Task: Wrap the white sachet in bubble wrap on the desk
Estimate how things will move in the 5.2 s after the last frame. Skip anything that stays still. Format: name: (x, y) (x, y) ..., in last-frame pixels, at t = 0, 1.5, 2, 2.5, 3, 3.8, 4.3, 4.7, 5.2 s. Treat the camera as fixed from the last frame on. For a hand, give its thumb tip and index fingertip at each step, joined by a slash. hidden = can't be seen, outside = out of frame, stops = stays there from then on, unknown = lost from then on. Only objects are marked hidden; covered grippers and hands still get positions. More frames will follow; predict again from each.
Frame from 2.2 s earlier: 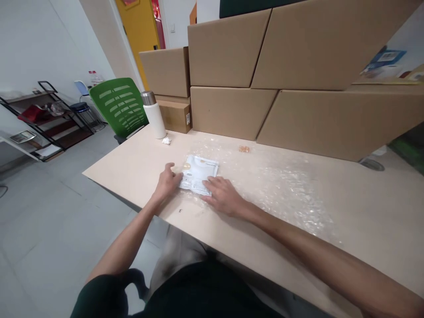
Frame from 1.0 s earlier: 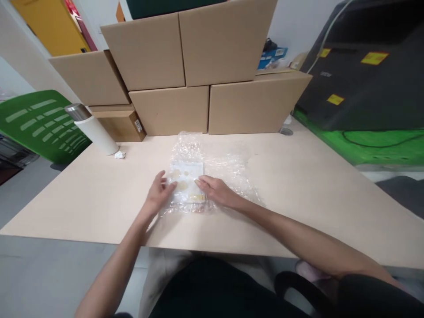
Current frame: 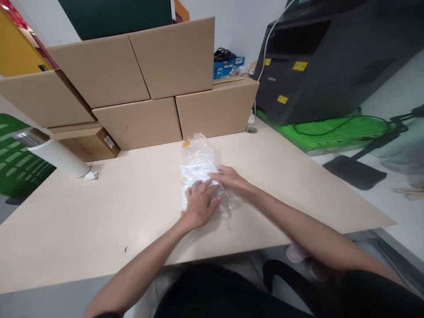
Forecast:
white sachet with yellow print: (199, 183) (189, 176) (190, 176) (188, 174) (191, 176) (187, 170) (185, 166) (171, 178) (171, 178)
clear bubble wrap sheet: (204, 177) (194, 182) (194, 184) (192, 182) (196, 179) (199, 171) (201, 166) (190, 167) (187, 175)
left hand: (219, 197)/(219, 187) (182, 196)/(177, 166) (181, 199)/(178, 168) (181, 199)/(174, 166) (193, 194)/(184, 164) unknown
right hand: (208, 175)/(216, 175) (203, 191)/(199, 163) unknown

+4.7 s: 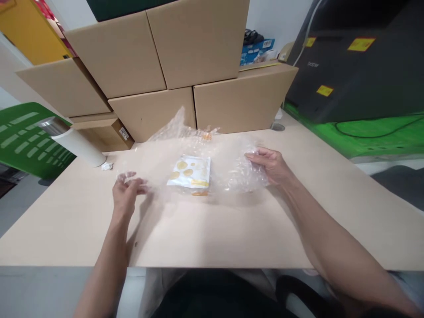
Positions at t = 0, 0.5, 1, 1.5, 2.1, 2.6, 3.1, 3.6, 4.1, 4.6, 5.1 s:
white sachet with yellow print: (191, 174) (191, 174) (182, 185) (150, 192) (141, 194) (133, 196) (175, 183) (184, 183) (201, 180) (227, 170) (231, 186)
clear bubble wrap sheet: (205, 165) (200, 174) (200, 177) (197, 178) (198, 176) (195, 177) (202, 176) (207, 173) (214, 171) (226, 167) (228, 182)
left hand: (143, 179)/(137, 175) (157, 188)/(158, 193) (171, 185)/(167, 189) (145, 188)/(139, 193) (135, 189)/(131, 190) (129, 180)/(142, 182) (187, 179)/(193, 177) (196, 193)/(199, 184) (198, 175)/(190, 159) (247, 183)/(241, 173) (224, 170)/(223, 157)
right hand: (244, 157)/(250, 159) (234, 172)/(242, 174) (234, 176)/(240, 176) (233, 176)/(239, 177) (152, 207)/(148, 195) (148, 207)/(148, 189) (186, 192)/(181, 187) (197, 180)/(193, 184) (203, 173)/(196, 175) (246, 168)/(244, 169) (228, 172)/(229, 168)

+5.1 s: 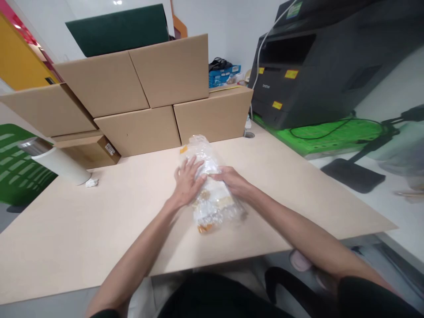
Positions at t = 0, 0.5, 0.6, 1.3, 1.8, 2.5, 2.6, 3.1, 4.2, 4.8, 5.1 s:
white sachet with yellow print: (209, 187) (196, 184) (196, 184) (193, 180) (192, 179) (193, 181) (194, 180) (146, 188) (154, 195) stops
clear bubble wrap sheet: (209, 185) (201, 190) (200, 189) (198, 189) (198, 187) (200, 187) (202, 187) (177, 193) (174, 195) (180, 189) (185, 188)
left hand: (204, 175)/(203, 164) (183, 177)/(175, 169) (182, 175)/(171, 168) (189, 205)/(183, 172) (191, 201)/(186, 172) (203, 207)/(211, 196) (206, 207)/(212, 197) (135, 194)/(136, 188) (127, 217)/(131, 218) (157, 211)/(160, 214) (160, 207)/(161, 216)
right hand: (208, 177)/(209, 174) (201, 167)/(205, 169) (199, 169)/(205, 165) (208, 200)/(201, 171) (207, 192)/(204, 168) (213, 175)/(214, 171) (210, 179)/(210, 172) (211, 172)/(214, 165) (194, 193)/(200, 185) (216, 183)/(221, 177) (218, 185)/(223, 178)

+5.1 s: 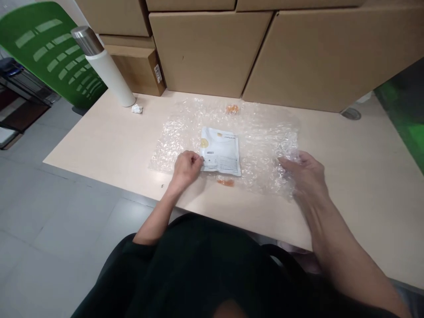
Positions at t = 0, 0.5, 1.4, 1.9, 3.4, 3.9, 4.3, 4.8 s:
white sachet with yellow print: (220, 151) (176, 151) (152, 147) (211, 155) (280, 151) (295, 155) (303, 167) (246, 139)
clear bubble wrap sheet: (229, 148) (229, 149) (218, 146) (236, 144) (276, 143) (281, 144) (275, 171) (240, 147)
left hand: (199, 157)/(198, 165) (161, 151)/(161, 157) (166, 145)/(175, 144) (231, 168)/(229, 162) (310, 152)/(292, 144) (296, 137)/(284, 125) (247, 119)/(262, 131) (228, 142)/(226, 125)
right hand: (277, 160)/(285, 154) (283, 155)/(302, 141) (187, 168)/(181, 154) (239, 165)/(234, 160) unknown

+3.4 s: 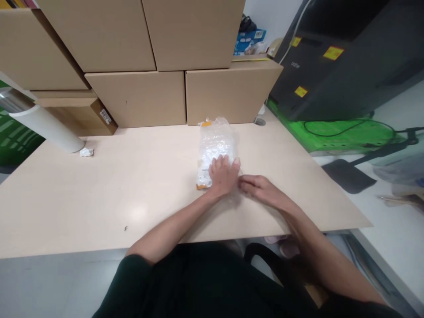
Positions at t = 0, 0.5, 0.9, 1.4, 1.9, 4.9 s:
white sachet with yellow print: (216, 165) (219, 167) (214, 177) (194, 162) (195, 165) (143, 186)
clear bubble wrap sheet: (218, 157) (219, 158) (218, 181) (196, 167) (197, 169) (206, 181)
left hand: (238, 160)/(229, 155) (223, 152)/(218, 144) (181, 149)/(201, 152) (184, 165)/(180, 150) (187, 183)/(183, 154) (146, 212)/(150, 231)

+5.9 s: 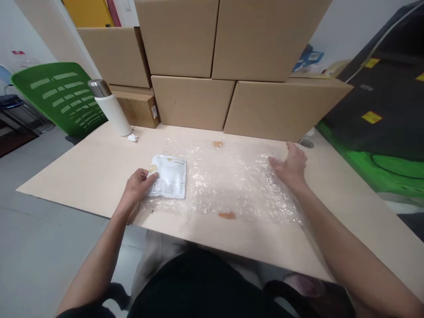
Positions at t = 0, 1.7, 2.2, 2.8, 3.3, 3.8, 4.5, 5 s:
white sachet with yellow print: (168, 177) (166, 186) (199, 174) (202, 183) (241, 168) (242, 176) (250, 200) (234, 170)
clear bubble wrap sheet: (224, 180) (214, 180) (220, 177) (224, 178) (244, 163) (243, 167) (255, 204) (235, 175)
left hand: (158, 175)/(150, 178) (147, 184)/(145, 190) (203, 184)/(210, 178) (200, 184)/(191, 168) (247, 179)/(250, 165) (253, 190)/(259, 182) (221, 149)/(242, 167) (225, 167)/(214, 147)
right hand: (268, 158)/(280, 145) (175, 182)/(173, 178) (199, 178)/(201, 177) (211, 178)/(211, 188) (253, 173)/(244, 175) (254, 165)/(257, 167) (265, 181)/(258, 174) (242, 160)/(250, 149)

